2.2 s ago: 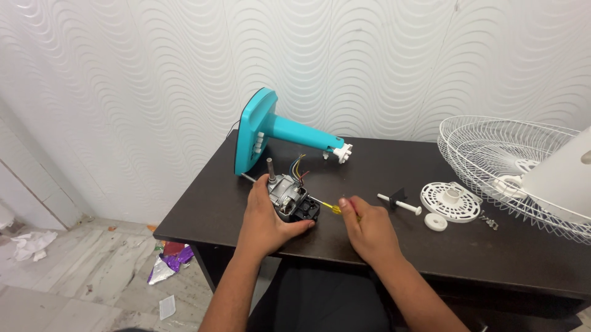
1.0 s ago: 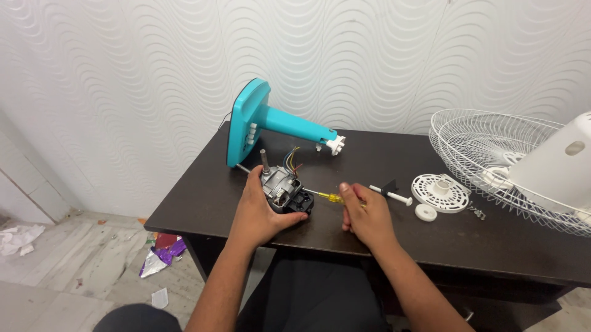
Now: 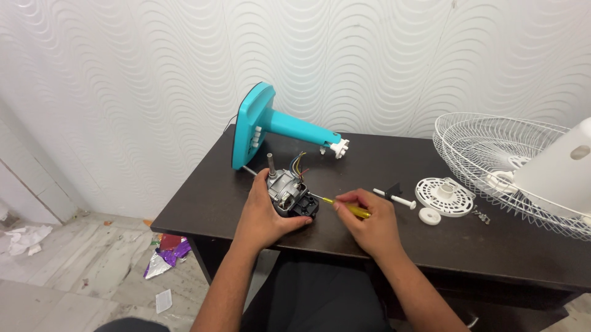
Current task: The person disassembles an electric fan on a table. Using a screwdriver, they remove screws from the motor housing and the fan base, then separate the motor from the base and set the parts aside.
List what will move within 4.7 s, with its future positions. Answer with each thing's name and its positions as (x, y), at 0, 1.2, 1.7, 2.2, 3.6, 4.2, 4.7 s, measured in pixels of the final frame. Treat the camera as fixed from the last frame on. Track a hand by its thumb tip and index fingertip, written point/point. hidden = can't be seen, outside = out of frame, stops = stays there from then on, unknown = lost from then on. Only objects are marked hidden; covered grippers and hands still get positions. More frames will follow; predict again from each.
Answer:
silver fan motor: (284, 188) (285, 190) (294, 195) (299, 203) (305, 204) stops
yellow screwdriver: (340, 205) (343, 201) (330, 202) hidden (336, 223) stops
black plastic gearbox housing: (306, 206) (306, 208) (311, 214) (318, 221) (327, 221) stops
left hand: (309, 221)/(262, 169) (310, 224)/(266, 169) (313, 231)/(279, 172) (319, 239)/(287, 178) (317, 235)/(293, 181) stops
right hand: (338, 203)/(342, 201) (343, 205)/(337, 197) (328, 205)/(330, 202) stops

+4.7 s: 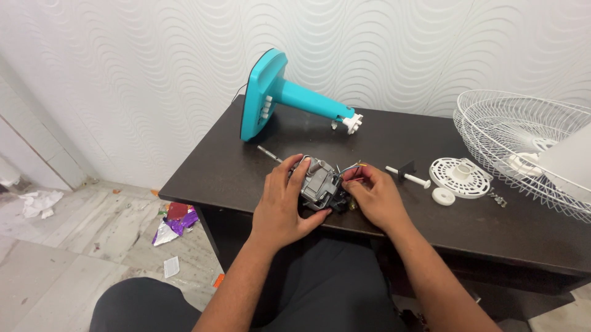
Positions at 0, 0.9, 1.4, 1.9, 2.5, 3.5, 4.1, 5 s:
silver fan motor: (318, 184) (311, 172) (310, 174) stops
yellow screwdriver: (352, 204) (352, 204) (352, 204) (352, 204) (361, 181) (361, 187) (364, 187) (346, 182)
black plastic gearbox housing: (339, 201) (340, 184) (338, 186) (335, 190) stops
left hand: (328, 214)/(306, 158) (325, 199)/(290, 149) (324, 197)/(289, 150) (322, 199)/(287, 150) (318, 200)/(283, 154) stops
right hand: (346, 185)/(346, 180) (331, 198)/(339, 171) (330, 200)/(337, 171) (357, 177)/(352, 168) (362, 186)/(363, 174) (366, 184)/(362, 188) (363, 189)/(363, 183) (353, 182)/(343, 176)

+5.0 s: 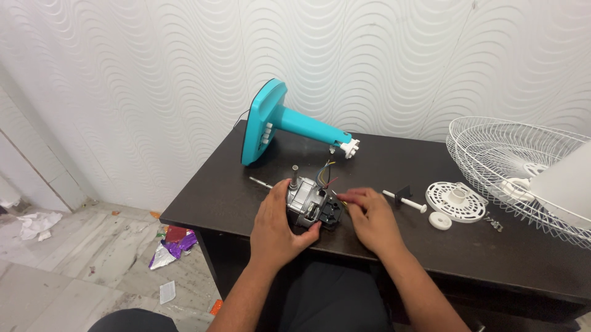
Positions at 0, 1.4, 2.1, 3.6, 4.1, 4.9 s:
silver fan motor: (306, 200) (309, 201) (306, 200) (308, 182) stops
yellow screwdriver: (344, 206) hidden hidden (354, 231) stops
black plastic gearbox housing: (330, 214) (334, 219) (334, 219) (347, 214) (343, 215) (336, 221)
left hand: (318, 225)/(287, 179) (321, 228)/(294, 180) (320, 225)/(289, 177) (362, 223)/(352, 192) (354, 228)/(346, 195) (349, 234)/(338, 205)
right hand: (351, 204)/(341, 198) (341, 205)/(340, 206) (346, 203)/(344, 203) (360, 195)/(355, 196) (356, 197)/(351, 197) (350, 204)/(346, 204)

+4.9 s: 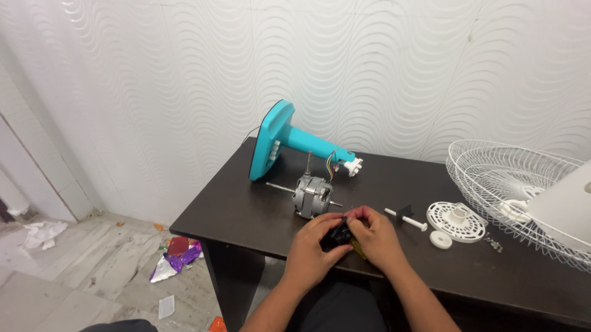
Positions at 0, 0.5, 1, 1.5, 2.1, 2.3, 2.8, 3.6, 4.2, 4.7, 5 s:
small metal screw: hidden (363, 212) (444, 265) (515, 264) (518, 263) (518, 263) (513, 260) hidden hidden hidden hidden
left hand: (350, 248)/(340, 219) (344, 239)/(333, 213) (343, 239)/(331, 216) (344, 239)/(335, 216) (338, 244)/(329, 222) (339, 244)/(330, 223) (337, 243)/(328, 223) (332, 242)/(315, 214) (343, 241)/(326, 213) (344, 245)/(329, 215) (336, 243)/(327, 212)
right hand: (351, 219)/(347, 219) (365, 212)/(368, 207) (447, 262)/(450, 255) (519, 266)/(524, 263) (513, 282)/(517, 275) (510, 293)/(516, 276) (495, 298)/(507, 269) (467, 272)/(506, 264) (435, 283)/(447, 275) (342, 253)/(348, 219) (350, 240)/(358, 223)

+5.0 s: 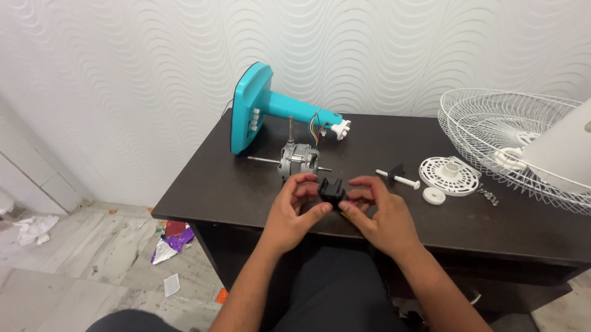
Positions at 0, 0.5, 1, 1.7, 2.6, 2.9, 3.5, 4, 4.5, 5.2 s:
black plastic gearbox housing: (332, 192) (336, 196) (336, 190) (339, 195) (339, 196) (342, 199) (352, 200) (375, 202) (446, 218) (447, 207)
left hand: (329, 211)/(317, 179) (323, 208)/(311, 172) (325, 208)/(311, 172) (324, 211)/(312, 173) (323, 211)/(314, 174) (322, 209)/(317, 176) (325, 211)/(319, 181) (326, 204)/(322, 177) (329, 210)/(328, 191) (330, 212)/(330, 194)
right hand: (344, 206)/(351, 188) (353, 211)/(354, 173) (361, 187)/(371, 161) (346, 214)/(370, 158) (339, 215)/(349, 178) (338, 218)/(342, 182) (343, 211)/(354, 183) (361, 216)/(377, 189) (443, 228)/(461, 204) (447, 223)/(462, 206)

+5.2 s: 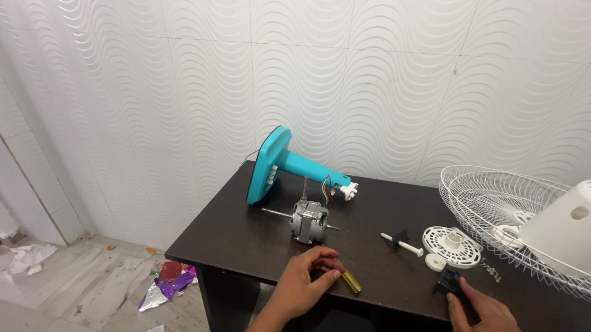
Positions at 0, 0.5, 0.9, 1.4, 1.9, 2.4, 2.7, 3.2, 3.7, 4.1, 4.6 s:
silver fan motor: (309, 221) (309, 221) (309, 221) (309, 221) (309, 221) (310, 224) (311, 224) (318, 222) stops
yellow screwdriver: (347, 277) (347, 277) (347, 277) (340, 276) (364, 250) (348, 231) (358, 222) (350, 207) (358, 221) (344, 224) (351, 220)
left hand: (337, 274)/(338, 256) (337, 274)/(337, 257) (333, 270)/(334, 256) (248, 184)/(215, 185) (260, 190)/(239, 182) (296, 210)/(288, 214) (291, 221)/(289, 218) (285, 222)/(293, 214) (289, 222)/(294, 215) (289, 219)/(289, 211) (290, 219)/(290, 211)
right hand: (450, 298)/(464, 282) (456, 301)/(481, 286) (456, 289)/(477, 280) (330, 293)/(340, 267) (366, 245)/(355, 243) (334, 234)/(342, 233) (351, 224)/(351, 207) (328, 227)/(338, 211) (348, 212)/(352, 214) (345, 218)/(345, 230) (352, 213)/(347, 226)

